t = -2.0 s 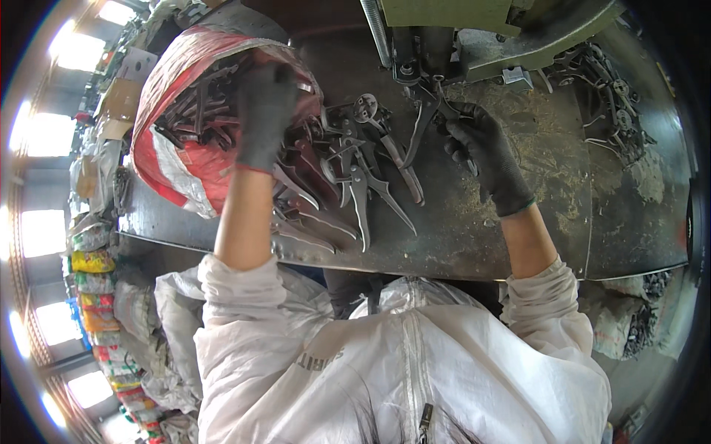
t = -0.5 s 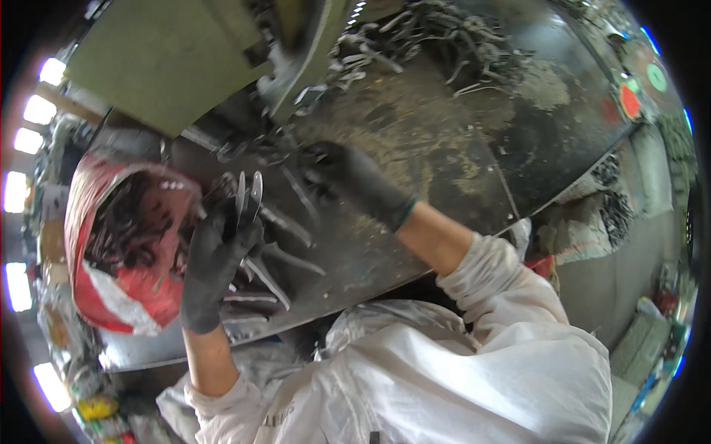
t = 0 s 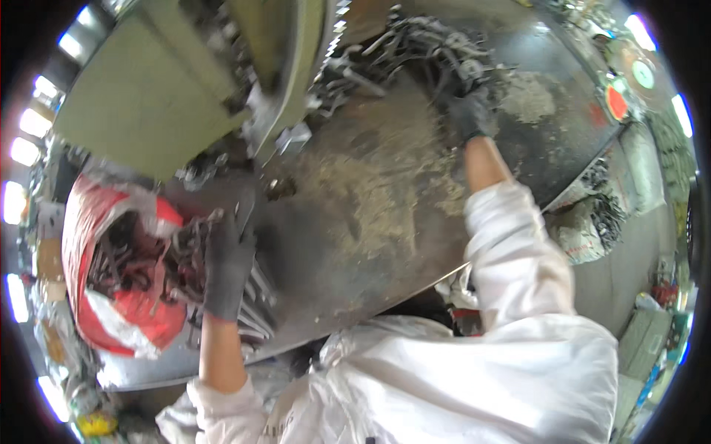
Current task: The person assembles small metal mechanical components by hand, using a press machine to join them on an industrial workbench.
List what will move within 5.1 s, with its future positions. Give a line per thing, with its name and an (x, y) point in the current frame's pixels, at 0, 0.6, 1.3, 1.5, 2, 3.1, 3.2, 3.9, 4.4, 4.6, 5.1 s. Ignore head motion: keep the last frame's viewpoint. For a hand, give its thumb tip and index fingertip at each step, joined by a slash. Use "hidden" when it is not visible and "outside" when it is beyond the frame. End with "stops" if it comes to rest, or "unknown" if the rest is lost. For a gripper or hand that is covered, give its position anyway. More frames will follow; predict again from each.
curved steel lever handle: (244, 209) (256, 189) (271, 194) (271, 206) (290, 212) hidden hidden hidden hidden hidden hidden
steel tool frame with grip: (464, 87) (312, 151) (277, 171) (286, 172) (295, 177) hidden hidden hidden hidden hidden hidden
curved steel lever handle: hidden hidden hidden hidden hidden (243, 214) (259, 196) (268, 209) (275, 217) (287, 216) hidden
steel tool frame with grip: hidden hidden hidden hidden hidden (321, 151) (310, 152) (287, 173) (281, 183) (290, 182) hidden
left hand: (252, 225)/(243, 209) (253, 202)/(254, 196) (266, 201)/(263, 198) (186, 202)/(183, 199) (166, 230)/(162, 223) (250, 223)/(251, 219) (252, 211)/(255, 203) (179, 195)/(178, 193) (166, 230)/(165, 218) (155, 236)/(144, 224) (251, 224)/(240, 215)
right hand: (448, 92)/(479, 89) (318, 158)/(317, 150) (288, 182)/(284, 179) (291, 179)/(288, 178) (293, 185)/(294, 187) (336, 153)/(334, 144) (314, 159)/(312, 155) (298, 185)/(295, 174) (289, 193)/(288, 186) (299, 191)/(298, 185) (368, 104)/(362, 90)

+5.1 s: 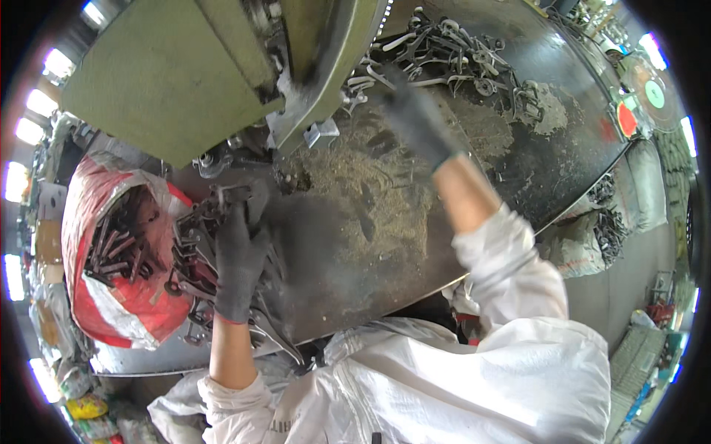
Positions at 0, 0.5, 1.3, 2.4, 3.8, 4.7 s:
curved steel lever handle: (256, 205) (266, 181) (279, 181) (294, 208) hidden hidden
steel tool frame with grip: hidden (385, 121) (292, 162) (306, 176) hidden hidden
curved steel lever handle: hidden hidden hidden hidden (288, 179) (269, 198)
steel tool frame with grip: hidden hidden hidden hidden (304, 163) (289, 167)
left hand: (268, 216)/(257, 207) (265, 192)/(269, 197) (282, 184)/(282, 178) (166, 194)/(158, 177) (284, 180)/(282, 176) (150, 239)/(146, 231)
right hand: (391, 105)/(386, 90) (394, 130)/(390, 115) (308, 179)/(304, 168) (319, 193)/(313, 178) (313, 179)/(304, 164) (309, 186)/(302, 172)

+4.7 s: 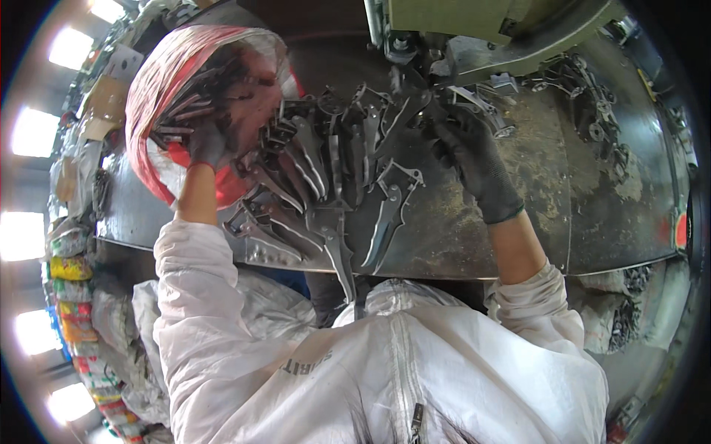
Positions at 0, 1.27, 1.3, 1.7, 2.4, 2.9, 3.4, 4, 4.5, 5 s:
curved steel lever handle: hidden (442, 133) (440, 131) (407, 113) (415, 119) (407, 131) (430, 146) hidden hidden hidden
steel tool frame with grip: (480, 108) (507, 119) (511, 117) (462, 102) (442, 108) (444, 105) (449, 124) hidden hidden hidden
bunch of steel lever assemblies: (317, 161) (317, 161) (317, 161) (317, 161) (317, 161) (317, 161) (317, 161) (317, 161) (294, 164) (259, 165)
left hand: (229, 118)/(227, 110) (430, 138)/(418, 132) (425, 137)/(414, 133) (402, 113)/(404, 113) (410, 124)/(405, 117) (311, 237)/(279, 205) (318, 270)/(291, 235) (388, 260)/(350, 206) (253, 222)/(244, 216) (244, 196)/(234, 190)
right hand: (445, 126)/(438, 113) (486, 141)/(486, 128) (488, 139)/(488, 127) (472, 127)/(470, 109) (445, 124)/(440, 116) (446, 118)/(443, 116) (448, 134)/(442, 128) (408, 134)/(396, 123) (336, 124)/(330, 110) (272, 148)/(267, 146)

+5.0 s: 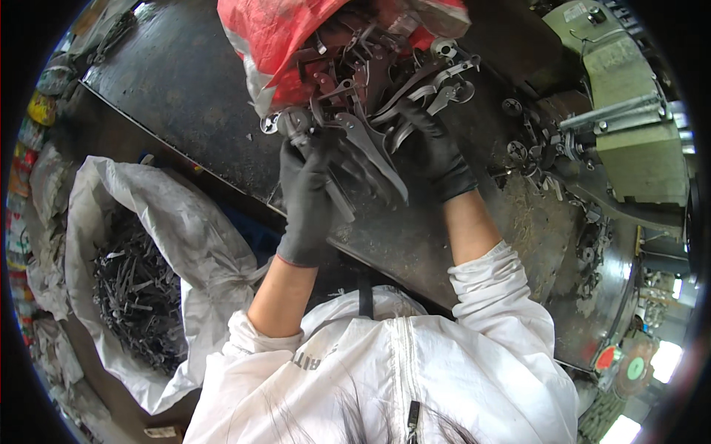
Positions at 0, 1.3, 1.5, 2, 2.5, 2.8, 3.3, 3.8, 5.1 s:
bunch of steel lever assemblies: (361, 117) (80, 392) (107, 352) (130, 338) hidden hidden hidden hidden hidden
curved steel lever handle: hidden hidden hidden hidden hidden hidden (444, 99) (479, 164) (531, 182)
steel tool frame with grip: hidden hidden hidden hidden hidden hidden hidden (571, 191) (560, 206)
left hand: (338, 140)/(311, 122) (109, 362)/(98, 326) (147, 349)/(143, 332) (251, 239)/(237, 222) (331, 46)/(343, 26) (366, 59)/(358, 57) (436, 112)/(435, 101) (474, 159)/(471, 165) (518, 178)/(504, 182)
right hand: (397, 114)/(386, 106) (107, 399)/(77, 355) (150, 368)/(128, 329) (507, 236)/(499, 212) (550, 229)/(549, 218) (563, 189)/(562, 177) (556, 191)/(565, 173) (569, 190)/(579, 172) (556, 223)/(552, 212)

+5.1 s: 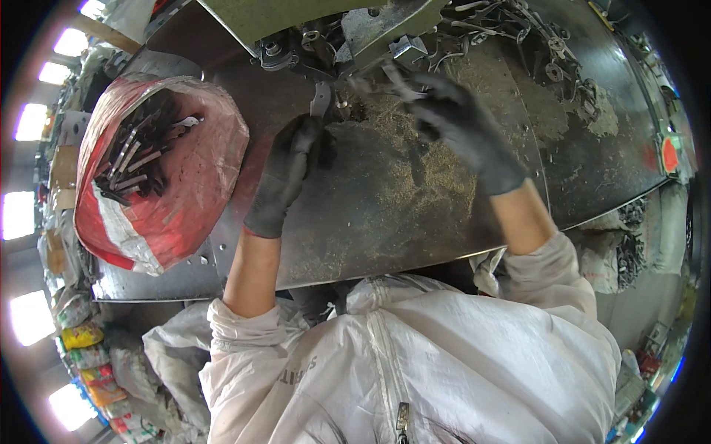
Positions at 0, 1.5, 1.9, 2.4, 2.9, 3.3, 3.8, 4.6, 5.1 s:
curved steel lever handle: (317, 114) (307, 135) (328, 140) (307, 209) stops
steel tool frame with grip: (398, 81) (353, 98) (356, 109) (320, 185) stops
curved steel lever handle: hidden hidden hidden (334, 122) (320, 116) (329, 111) (323, 117) (305, 147) hidden
steel tool frame with grip: hidden hidden hidden (381, 77) (380, 74) (350, 93) (348, 96) (341, 122) (307, 188)
curved steel lever handle: hidden hidden hidden hidden hidden hidden hidden (251, 150) (296, 135)
left hand: (311, 122)/(326, 128) (193, 110)/(177, 100) (177, 114)/(176, 106) (327, 136)/(330, 131) (315, 125)/(325, 128) (330, 105)/(335, 111) (179, 117)/(175, 111) (247, 161)/(247, 134) (310, 147)/(305, 153)
right hand: (415, 100)/(412, 90) (357, 111)/(352, 105) (357, 116)/(357, 114) (376, 93)/(375, 71) (405, 81)/(404, 73) (353, 110)/(352, 102) (360, 109)/(358, 103) (362, 103)/(360, 93) (424, 66)/(417, 52)

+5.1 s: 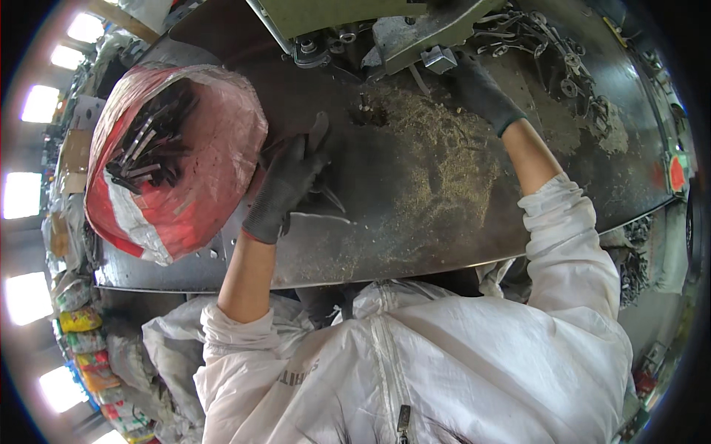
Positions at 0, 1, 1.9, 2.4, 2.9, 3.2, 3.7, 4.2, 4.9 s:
curved steel lever handle: (315, 135) (346, 113) (326, 144) (360, 145) hidden hidden hidden hidden (278, 200)
steel tool frame with grip: (428, 80) (392, 100) (352, 103) (376, 112) hidden hidden hidden hidden (295, 179)
curved steel lever handle: hidden hidden hidden (202, 122) (365, 124) (319, 126) (346, 114) (355, 113) (357, 129)
steel tool frame with grip: hidden (479, 122) (479, 122) (479, 122) (479, 122) (445, 88) (370, 98) (366, 104) (370, 109)
left hand: (329, 148)/(323, 154) (337, 123)/(345, 127) (157, 153)/(153, 147) (204, 115)/(201, 98) (365, 156)/(342, 152) (327, 134)/(328, 145) (341, 107)/(345, 110) (343, 116)/(343, 112) (190, 116)/(196, 111)
right hand: (441, 74)/(435, 61) (400, 103)/(387, 103) (364, 114)/(359, 110) (382, 126)/(377, 119) (408, 111)/(405, 97) (446, 108)/(445, 90) (388, 114)/(386, 100) (381, 124)/(381, 110) (387, 131)/(384, 117)

